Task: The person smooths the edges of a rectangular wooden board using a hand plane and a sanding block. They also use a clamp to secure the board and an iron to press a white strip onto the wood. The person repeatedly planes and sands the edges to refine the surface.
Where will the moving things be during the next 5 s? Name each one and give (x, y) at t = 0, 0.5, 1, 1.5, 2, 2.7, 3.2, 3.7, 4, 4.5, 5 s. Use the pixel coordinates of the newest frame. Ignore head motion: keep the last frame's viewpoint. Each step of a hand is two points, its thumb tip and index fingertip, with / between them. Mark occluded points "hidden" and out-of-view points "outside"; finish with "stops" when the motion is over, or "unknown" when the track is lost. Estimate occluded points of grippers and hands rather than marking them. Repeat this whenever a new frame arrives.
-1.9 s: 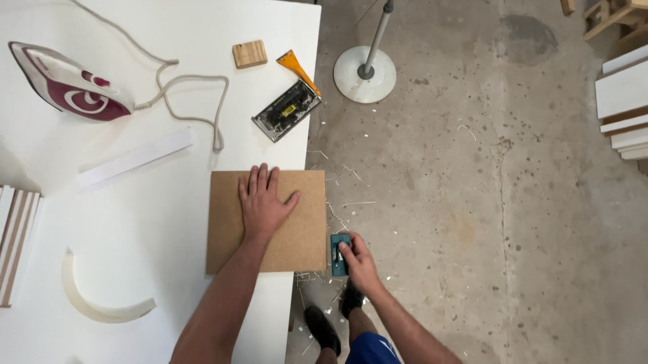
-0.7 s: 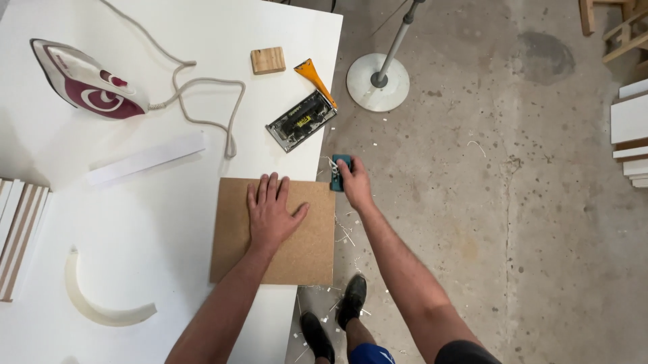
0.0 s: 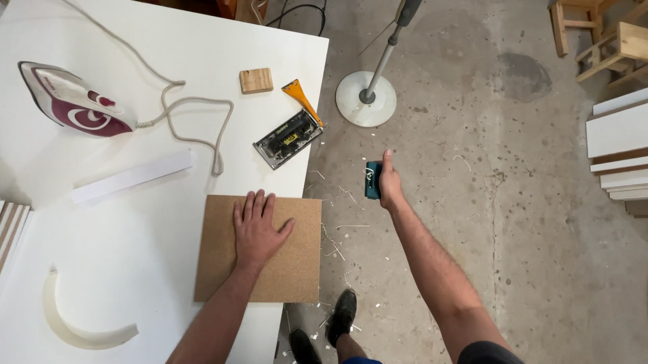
teal edge trimmer: (374, 180) (364, 201) (371, 205) (363, 196) (231, 168) stops
black hand sanding block: (288, 139) (288, 139) (288, 139) (288, 139) (288, 139) (338, 220) (348, 285) (321, 212) (319, 274) (320, 230) (312, 213)
right hand: (381, 148)/(379, 165) (369, 190)/(365, 184) (372, 187)/(369, 191) (356, 197)/(368, 181) (229, 169)/(235, 156) (346, 210)/(344, 205) (358, 277)/(352, 272) (327, 204)/(327, 203) (327, 256)/(328, 254) (325, 221)/(328, 223) (316, 211)/(322, 210)

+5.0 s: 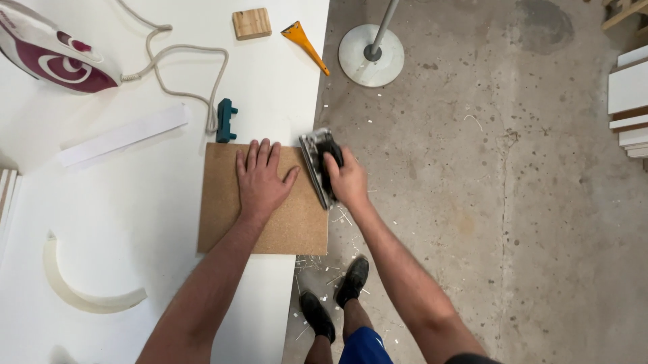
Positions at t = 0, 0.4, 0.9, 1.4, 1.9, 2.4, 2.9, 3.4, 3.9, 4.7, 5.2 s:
black hand sanding block: (322, 168) (327, 163) (330, 220) (272, 96) stops
orange scraper: (305, 44) (305, 44) (305, 44) (305, 44) (332, 56) (317, 288) (311, 283) (316, 268) (325, 220) (357, 189) (391, 228)
left hand: (297, 167)/(279, 144) (295, 164)/(279, 144) (294, 162)/(278, 140) (294, 162)/(278, 141) (294, 163)/(278, 143) (293, 166)/(277, 145) (292, 167)/(276, 145) (293, 166)/(277, 144) (295, 165)/(279, 145) (301, 164)/(294, 149) (399, 176)/(389, 175)
right hand: (327, 165)/(333, 164) (329, 159)/(337, 161) (333, 209)/(337, 201) (261, 84)/(271, 77) (332, 75)/(339, 69) (318, 287)/(308, 283) (310, 281)/(301, 280) (315, 261)/(307, 263) (324, 216)/(317, 220) (360, 194)/(353, 192) (392, 230)/(382, 231)

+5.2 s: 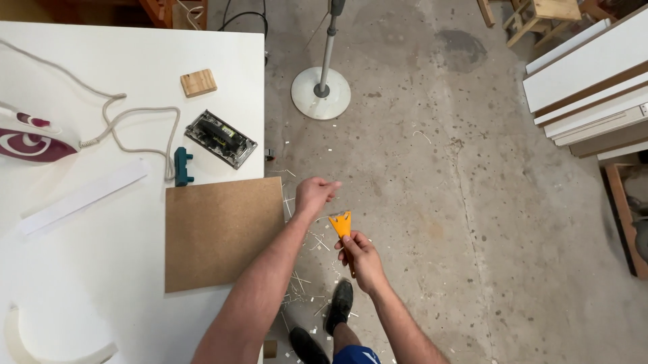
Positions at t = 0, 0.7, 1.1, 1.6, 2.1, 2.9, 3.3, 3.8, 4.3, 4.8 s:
black hand sanding block: (221, 140) (221, 140) (221, 140) (221, 140) (221, 140) (221, 140) (237, 132) (291, 213) (289, 217) (291, 259)
orange scraper: (344, 236) (293, 305) (289, 294) (288, 256) (285, 214) (239, 88) stops
left hand: (344, 189)/(337, 190) (249, 203)/(234, 183) (250, 203)/(234, 182) (252, 201)/(236, 182) (250, 200)/(235, 180) (250, 200)/(234, 180) (249, 202)/(233, 181) (256, 205)/(231, 180) (256, 202)/(230, 179) (245, 197)/(229, 178)
right hand: (345, 237)/(338, 240) (294, 298)/(292, 303) (289, 288)/(288, 292) (287, 250)/(284, 253) (284, 207)/(282, 211) (238, 90)/(247, 87) (239, 129)/(243, 117) (296, 209)/(297, 205) (293, 210)/(297, 209) (291, 246)/(297, 242)

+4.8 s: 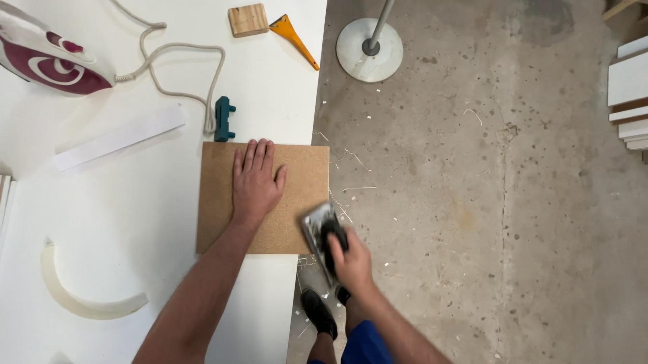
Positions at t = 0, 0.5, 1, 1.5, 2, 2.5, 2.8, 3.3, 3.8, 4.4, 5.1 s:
black hand sanding block: (327, 241) (323, 241) (322, 195) (323, 161) (333, 183) (332, 238) (327, 169) (322, 223) (326, 252) (334, 167) (324, 251)
right hand: (331, 229)/(336, 225) (322, 227)/(333, 230) (318, 190)/(332, 194) (322, 159)/(334, 163) (340, 178)/(341, 181) (340, 217)/(340, 219) (331, 162)/(339, 166) (316, 214)/(332, 218) (321, 234)/(334, 237) (341, 155)/(340, 158) (320, 236)/(334, 237)

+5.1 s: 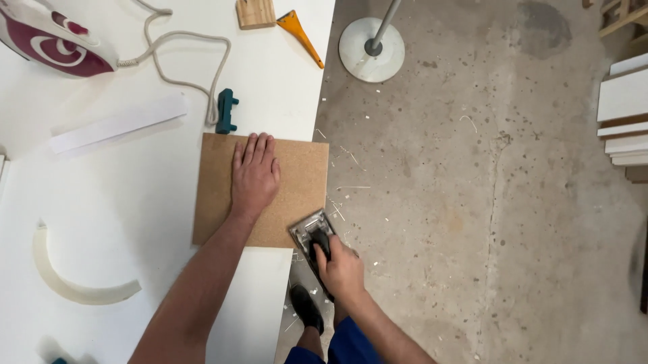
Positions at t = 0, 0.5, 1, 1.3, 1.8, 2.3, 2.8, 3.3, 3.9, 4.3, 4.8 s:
brown rectangular wooden board: (262, 191) (262, 191) (262, 191) (262, 191) (262, 191) (262, 191) (262, 191) (262, 191) (265, 206) (272, 240) (285, 213)
black hand sanding block: (318, 251) (320, 223) (292, 74) stops
left hand: (276, 162)/(273, 141) (277, 163)/(273, 140) (277, 160)/(271, 136) (276, 160)/(272, 136) (277, 161)/(275, 139) (277, 162)/(274, 140) (275, 164)/(273, 142) (276, 164)/(273, 143) (233, 186)/(199, 178) (117, 247)/(169, 192) (227, 249)/(218, 231)
right hand: (316, 235)/(330, 238) (316, 211)/(329, 214) (277, 64)/(287, 50) (289, 175)/(285, 138) (321, 262)/(298, 222) (346, 170)/(348, 151) (327, 138)/(340, 135) (301, 251)/(309, 238) (313, 224)/(312, 216) (355, 251)/(355, 238) (337, 216)/(335, 215)

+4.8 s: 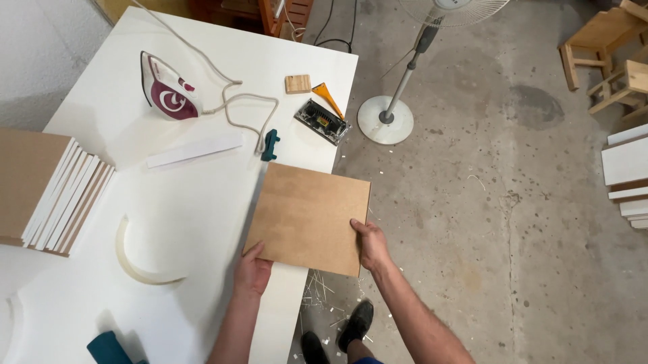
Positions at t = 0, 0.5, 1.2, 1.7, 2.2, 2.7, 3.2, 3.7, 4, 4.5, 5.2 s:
brown rectangular wooden board: (309, 217) (292, 219) (290, 213) stops
teal edge trimmer: (270, 146) (270, 146) (272, 147) (353, 219) (338, 270) (338, 267) (344, 218) (375, 151) (361, 223) (339, 268) (348, 205)
left hand: (262, 241)/(256, 229) (307, 200)/(300, 182) (316, 196)/(307, 177) stops
right hand: (350, 222)/(349, 223) (330, 218)/(329, 218) (266, 144)/(285, 131) (355, 214)/(354, 196) (340, 264)/(342, 247) (340, 260)/(343, 245) (346, 210)/(348, 200) (375, 148)/(383, 137) (362, 214)/(365, 203) (341, 261)/(344, 248) (348, 196)/(351, 187)

